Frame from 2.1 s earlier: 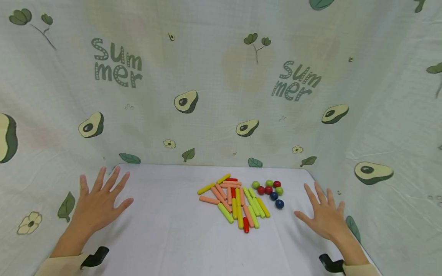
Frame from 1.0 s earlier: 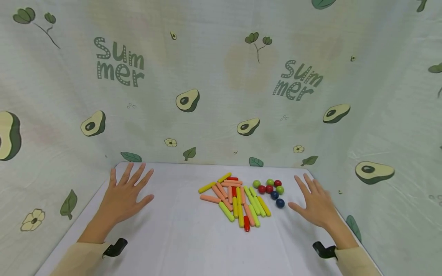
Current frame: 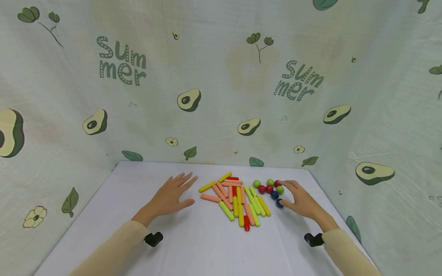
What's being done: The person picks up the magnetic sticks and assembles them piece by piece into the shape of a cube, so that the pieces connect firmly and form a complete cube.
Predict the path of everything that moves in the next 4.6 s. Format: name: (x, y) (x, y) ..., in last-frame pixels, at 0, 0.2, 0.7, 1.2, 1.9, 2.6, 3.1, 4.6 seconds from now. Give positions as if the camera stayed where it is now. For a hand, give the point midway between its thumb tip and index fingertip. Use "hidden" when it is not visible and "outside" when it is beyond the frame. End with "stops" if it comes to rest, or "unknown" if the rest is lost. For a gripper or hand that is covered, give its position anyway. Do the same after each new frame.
pink magnetic stick: (211, 198) (211, 198) (211, 198) (212, 199) (210, 200) hidden hidden (209, 213)
dark blue magnetic ball: (280, 203) (280, 203) (280, 203) (280, 202) (281, 201) (265, 200) (241, 212) (221, 212)
left hand: (195, 191) (202, 193) (212, 199) (215, 202) (212, 204) (214, 207) (213, 209) (210, 216)
right hand: (283, 194) (282, 196) (281, 204) (281, 206) (281, 205) (264, 204) (240, 216) (218, 216)

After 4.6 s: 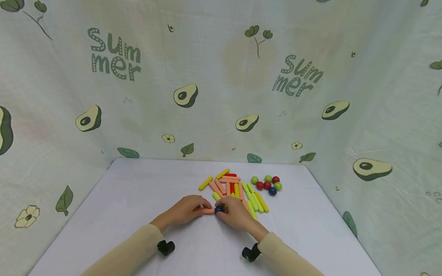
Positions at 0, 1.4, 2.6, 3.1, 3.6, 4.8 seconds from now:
pink magnetic stick: (207, 211) (202, 222) (204, 226) (205, 227) (203, 226) (200, 226)
dark blue magnetic ball: (219, 210) (212, 207) (208, 208) (208, 209) (205, 208) (202, 208)
lime green magnetic stick: (217, 197) (217, 197) (221, 198) (219, 198) (219, 202) (215, 207)
right hand: (216, 213) (214, 211) (220, 203) (219, 205) (220, 207) (220, 211)

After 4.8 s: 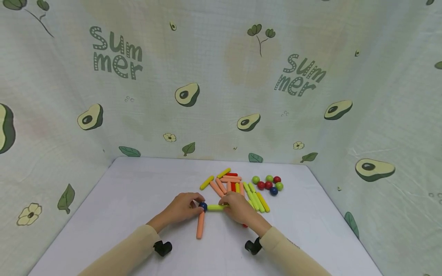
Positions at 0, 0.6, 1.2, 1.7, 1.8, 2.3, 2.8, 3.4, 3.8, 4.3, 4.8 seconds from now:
pink magnetic stick: (201, 225) (198, 227) (198, 227) (196, 227) (196, 227) (195, 227) (195, 227) (194, 227) (193, 228) (189, 229) (193, 232)
dark blue magnetic ball: (203, 207) (201, 206) (200, 206) (199, 206) (199, 206) (198, 207) (198, 207) (197, 207) (195, 206) (192, 206) (189, 209)
lime green magnetic stick: (217, 208) (214, 208) (216, 209) (215, 209) (215, 209) (214, 209) (214, 209) (213, 209) (212, 208) (209, 209) (206, 207)
dark blue magnetic ball: (274, 191) (274, 191) (274, 191) (274, 191) (274, 191) (274, 192) (255, 194) (232, 205) (227, 207) (224, 207) (219, 202)
right hand: (221, 210) (220, 210) (269, 191) (277, 193) (276, 194) (274, 195) (255, 198) (231, 209) (226, 211) (223, 211) (218, 204)

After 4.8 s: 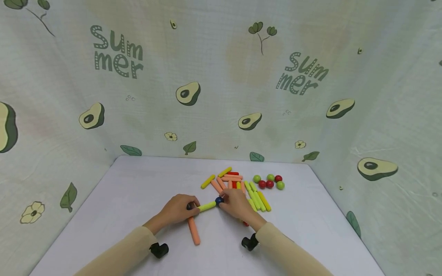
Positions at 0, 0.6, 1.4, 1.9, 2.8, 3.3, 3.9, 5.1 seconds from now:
pink magnetic stick: (194, 231) (208, 235) (212, 239) stops
dark blue magnetic ball: (190, 208) (192, 225) (194, 233) stops
lime green magnetic stick: (207, 206) (203, 210) (200, 215) stops
dark blue magnetic ball: (220, 201) (210, 197) (205, 200) stops
yellow magnetic stick: (241, 214) (241, 214) (241, 214) (241, 214) (241, 214) (241, 211) (242, 209) (235, 207)
left hand: (200, 213) (199, 217) (203, 202) stops
right hand: (219, 203) (212, 199) (206, 202) (218, 197) (237, 201) (239, 209) (240, 210) (233, 209)

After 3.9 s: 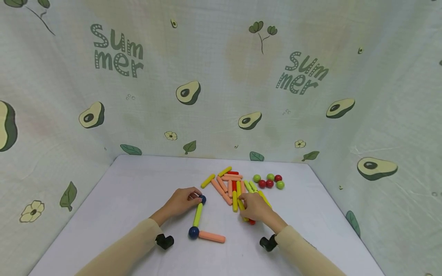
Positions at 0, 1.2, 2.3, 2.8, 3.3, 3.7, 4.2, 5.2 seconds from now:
lime green magnetic stick: (198, 215) (198, 215) (197, 217) (195, 219) (194, 220) (194, 220) (192, 219) (190, 220)
dark blue magnetic ball: (202, 199) (203, 199) (200, 201) (195, 200) stops
yellow magnetic stick: (242, 209) (234, 206) (212, 204) stops
red magnetic ball: (262, 184) (262, 184) (262, 184) (262, 184) (262, 184) (262, 184) (263, 184) (247, 187)
right hand: (240, 210) (233, 208) (213, 207) (209, 205) (217, 201) (251, 187) (264, 187) (247, 189)

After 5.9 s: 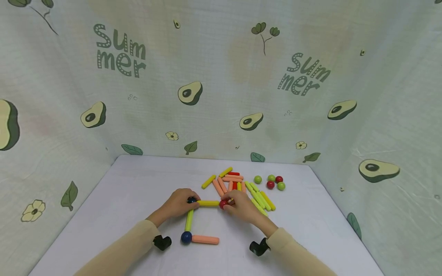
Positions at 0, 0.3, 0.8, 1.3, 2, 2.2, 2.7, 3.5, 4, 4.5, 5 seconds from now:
lime green magnetic stick: (189, 220) (189, 220) (189, 220) (189, 219) (191, 214) (191, 214) (191, 214) (192, 206) stops
red magnetic ball: (270, 185) (270, 185) (270, 185) (270, 185) (270, 185) (270, 185) (270, 185) (270, 185) (272, 187) (263, 189) (241, 215)
left hand: (200, 206) (199, 206) (199, 207) (199, 205) (205, 212) (209, 231) (209, 241) (209, 238) stops
right hand: (223, 206) (223, 208) (222, 206) (222, 204) (222, 203) (223, 203) (244, 191) (273, 188) (271, 189) (261, 192) (240, 218)

